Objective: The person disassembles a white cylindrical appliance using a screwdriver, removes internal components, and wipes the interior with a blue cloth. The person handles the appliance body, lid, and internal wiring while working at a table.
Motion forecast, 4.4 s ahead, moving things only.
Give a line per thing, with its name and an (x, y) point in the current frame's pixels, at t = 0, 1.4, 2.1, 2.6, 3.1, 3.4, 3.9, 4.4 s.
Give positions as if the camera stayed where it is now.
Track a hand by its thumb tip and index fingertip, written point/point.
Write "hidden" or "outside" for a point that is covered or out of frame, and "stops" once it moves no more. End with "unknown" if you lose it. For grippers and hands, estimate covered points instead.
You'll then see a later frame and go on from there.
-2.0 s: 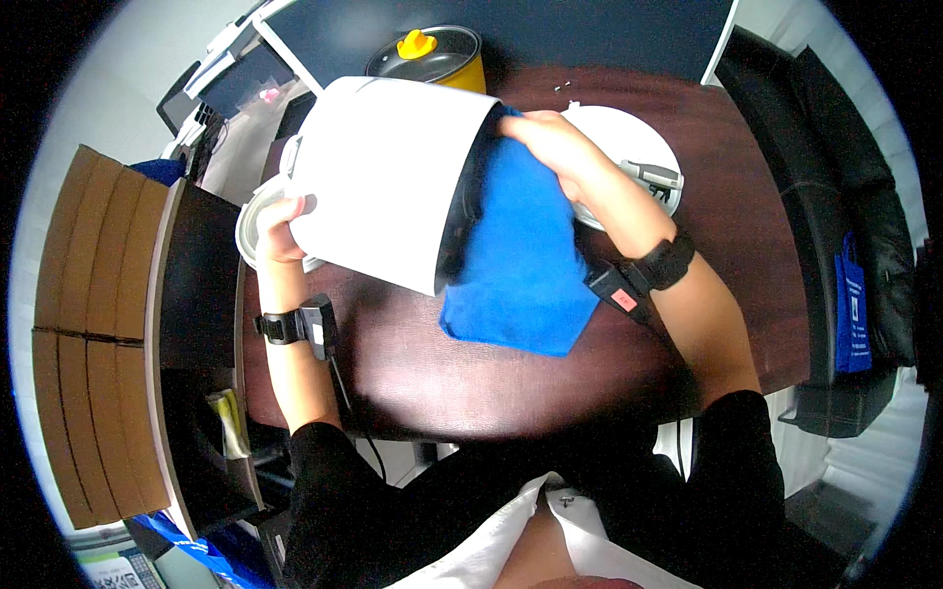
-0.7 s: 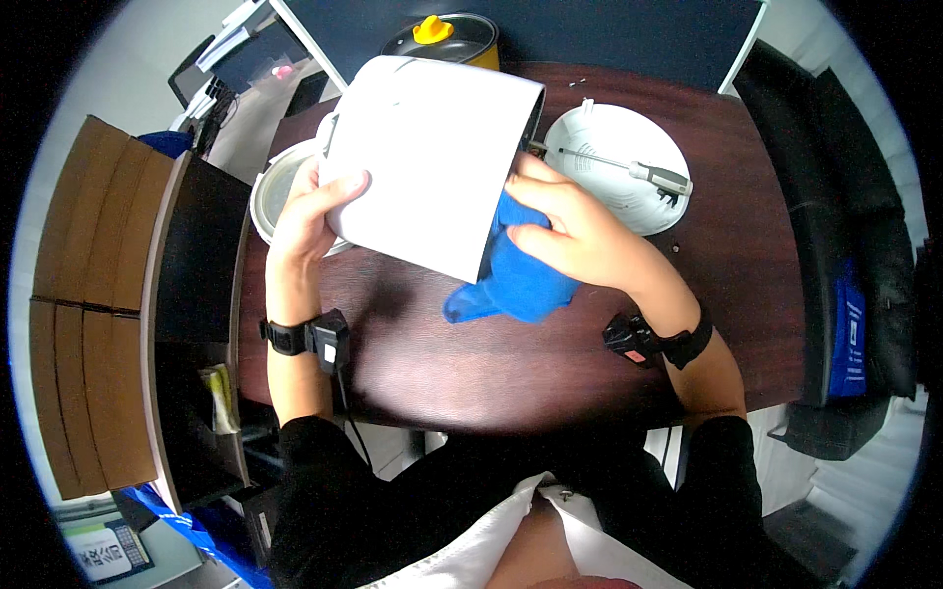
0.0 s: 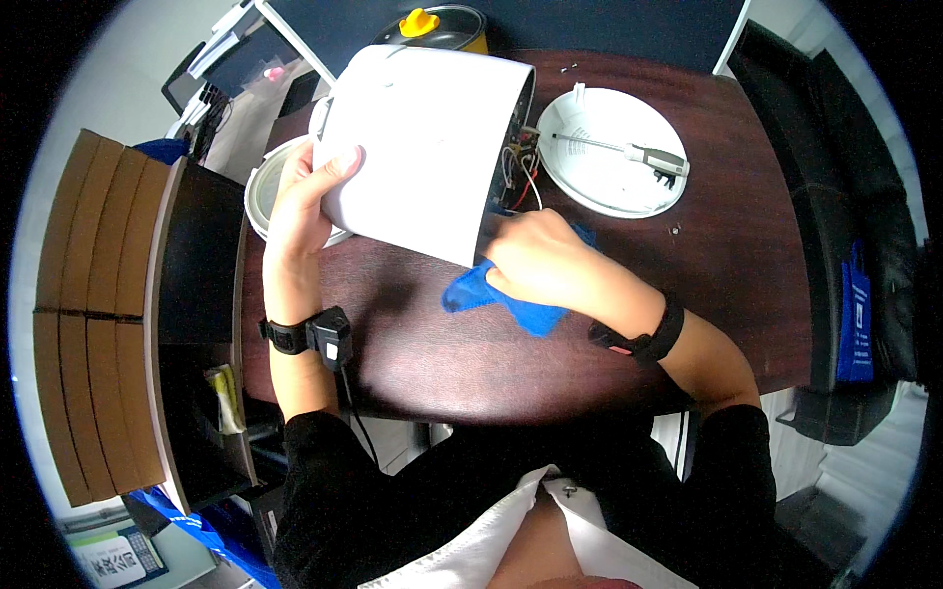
blue cloth: (516, 294) (521, 290) (528, 267) (524, 292) (529, 305) (577, 287) (562, 289) (580, 295)
left hand: (354, 153)/(359, 130) (325, 150)/(333, 131) (314, 155)/(334, 127) (318, 148)/(333, 126) (322, 151)/(338, 130) (335, 145)/(346, 130) stops
right hand: (498, 269)/(516, 265) (507, 247)/(501, 220) (506, 214)/(512, 192) (497, 263)/(486, 236) (505, 264)/(481, 233) (570, 241)/(550, 211) (534, 227)/(526, 188) (579, 254)/(555, 238)

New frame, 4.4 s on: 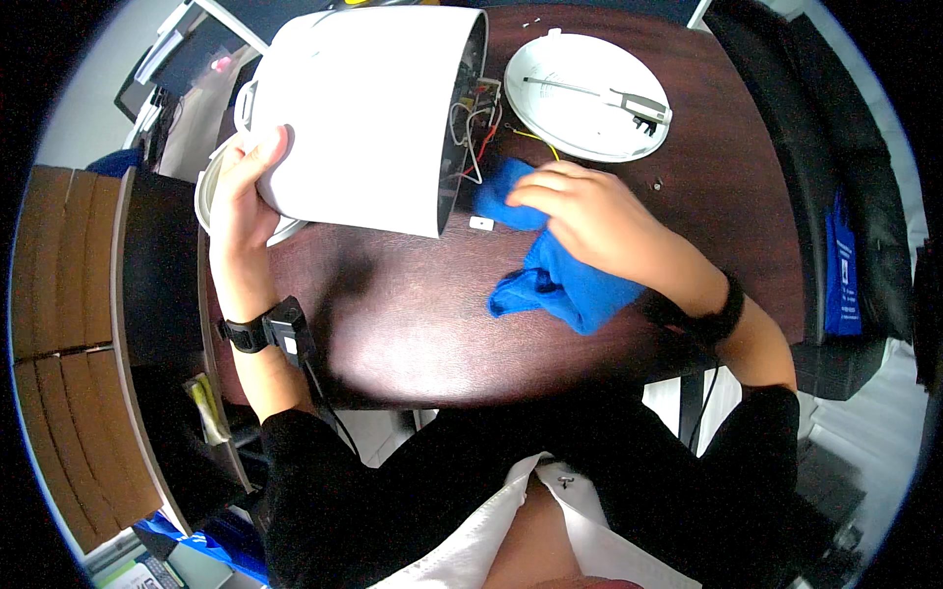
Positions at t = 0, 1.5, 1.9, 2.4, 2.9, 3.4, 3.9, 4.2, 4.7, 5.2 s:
blue cloth: (561, 265) (620, 291) stops
short yellow wire: (542, 141) (544, 142) (580, 160) (556, 78) stops
left hand: (276, 134)/(295, 108) (291, 135)/(307, 114) (286, 143)/(307, 121) (281, 141)/(301, 119) (286, 139)/(311, 118) (284, 137)/(311, 115) (283, 136)/(302, 111) (282, 136)/(301, 113) (287, 139)/(313, 124) (259, 206)/(281, 192)
right hand: (555, 218)/(527, 203) (553, 164)/(564, 181) (575, 139)/(608, 154) (488, 200)/(531, 204) (458, 186)/(473, 195) (468, 177)/(475, 180) (466, 174)/(473, 183) (490, 188)/(518, 189) (614, 115)/(632, 105) (465, 79)/(427, 18)

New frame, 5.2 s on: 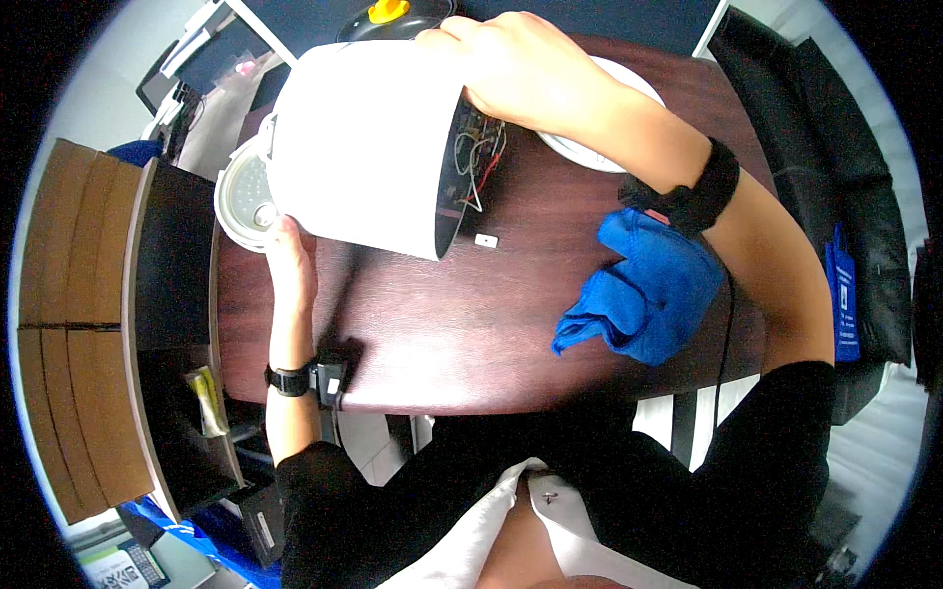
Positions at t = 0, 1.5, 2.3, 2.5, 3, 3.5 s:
blue cloth: (642, 290) (622, 301) (527, 310) (517, 332) (522, 332) (457, 324)
left hand: (272, 208)/(293, 197) (366, 167)/(303, 85) (361, 132)/(300, 100) stops
right hand: (471, 99)/(438, 40) (642, 252)/(646, 214) (413, 264)/(416, 261) (420, 269)/(421, 258) (423, 276)/(424, 265) (412, 242)/(404, 236)

